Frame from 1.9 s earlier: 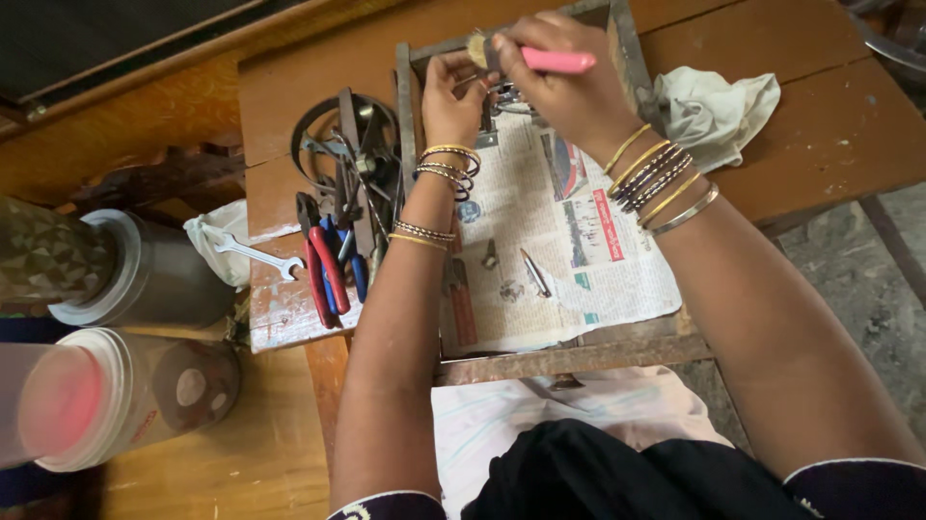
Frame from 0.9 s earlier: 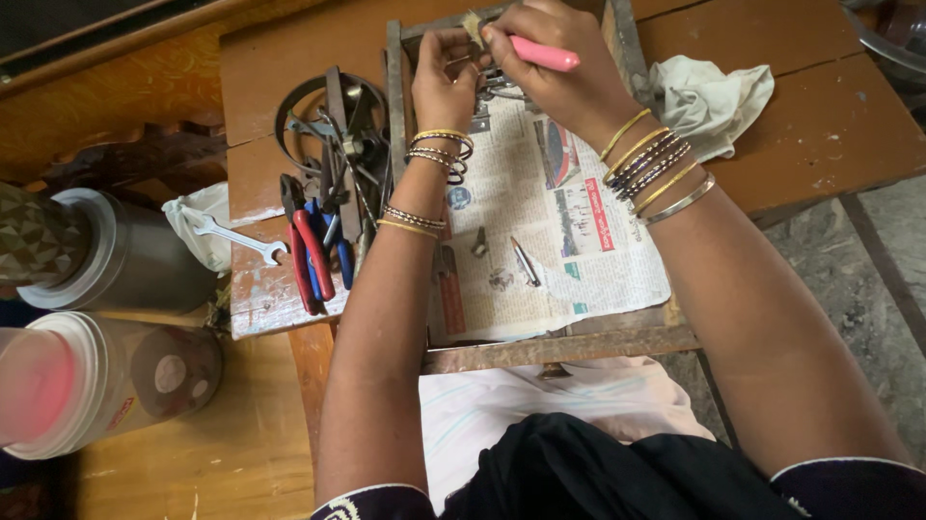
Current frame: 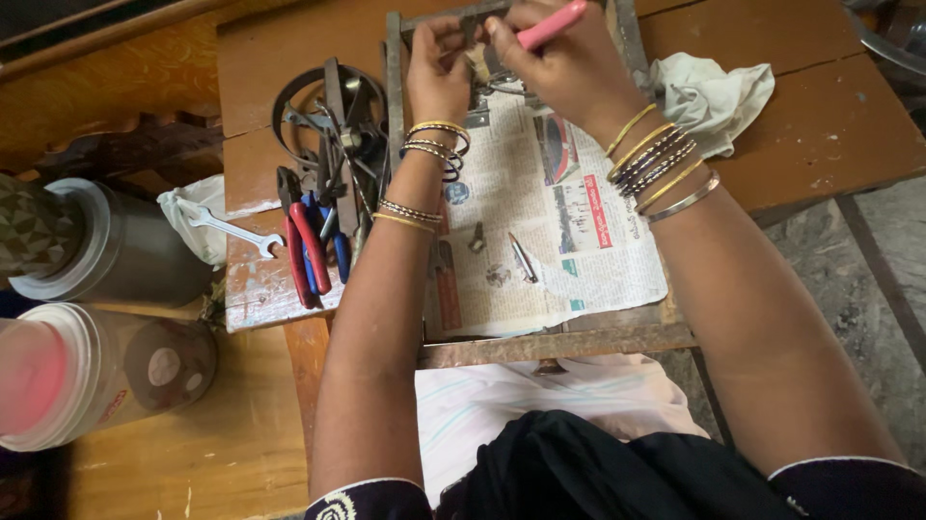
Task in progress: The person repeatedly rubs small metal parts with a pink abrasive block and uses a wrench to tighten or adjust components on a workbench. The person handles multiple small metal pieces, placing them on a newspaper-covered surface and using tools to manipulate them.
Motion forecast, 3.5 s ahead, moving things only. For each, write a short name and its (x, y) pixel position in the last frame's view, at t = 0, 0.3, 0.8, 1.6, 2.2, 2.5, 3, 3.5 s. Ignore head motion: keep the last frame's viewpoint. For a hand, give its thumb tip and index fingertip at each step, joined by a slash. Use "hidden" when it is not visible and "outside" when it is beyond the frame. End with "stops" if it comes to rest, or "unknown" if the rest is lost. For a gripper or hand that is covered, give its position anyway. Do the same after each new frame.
pink-handled brush: (530, 36) (531, 33) (529, 32) (527, 38) (539, 27) (526, 36) (526, 38) (514, 49)
right hand: (495, 31)/(511, 42) (501, 23)/(509, 25) (498, 17)/(498, 22) (493, 29)/(501, 31) (510, 18)/(519, 36) (502, 24)/(506, 30) (499, 26)/(502, 30) (482, 42)/(487, 46)

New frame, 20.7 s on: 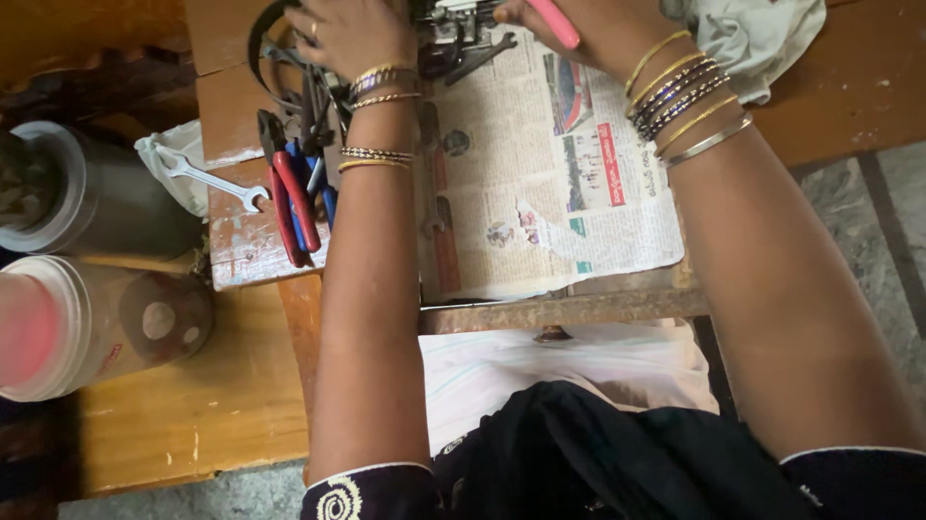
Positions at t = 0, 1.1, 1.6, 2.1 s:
pink-handled brush: (547, 12) (541, 20) (537, 30) (552, 5)
silver open-ended wrench: (216, 182) (216, 182) (191, 173) (180, 174)
left hand: outside (335, 29)/(308, 12) (224, 86)/(163, 87) (199, 174)/(162, 175)
right hand: (508, 15)/(518, 13) (511, 25)/(512, 18) (520, 42)/(525, 39) (540, 20)/(543, 14)

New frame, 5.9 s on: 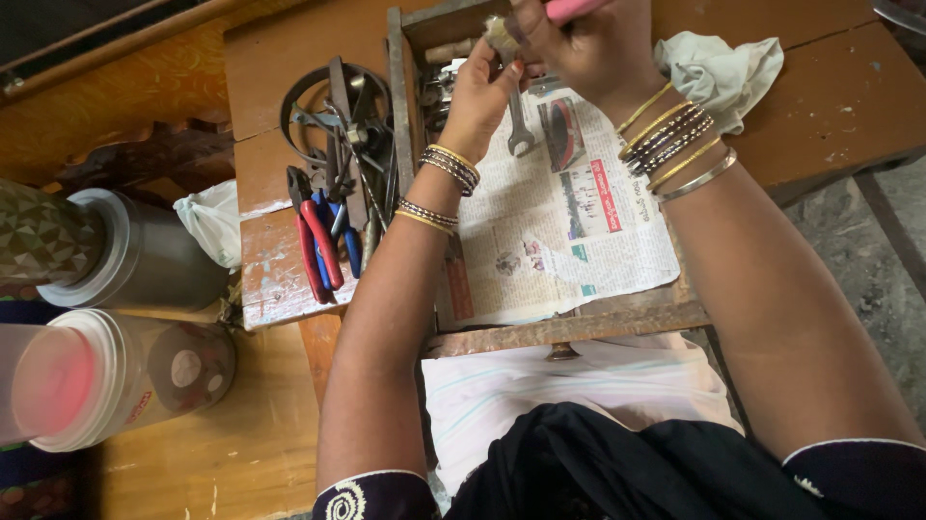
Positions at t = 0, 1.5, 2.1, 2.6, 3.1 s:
pink-handled brush: (550, 13) hidden (532, 25) (532, 26) hidden
left hand: (521, 62)/(524, 40) (508, 64)/(509, 36) (508, 64)/(509, 39) (507, 67)/(505, 29) (463, 31)/(495, 22)

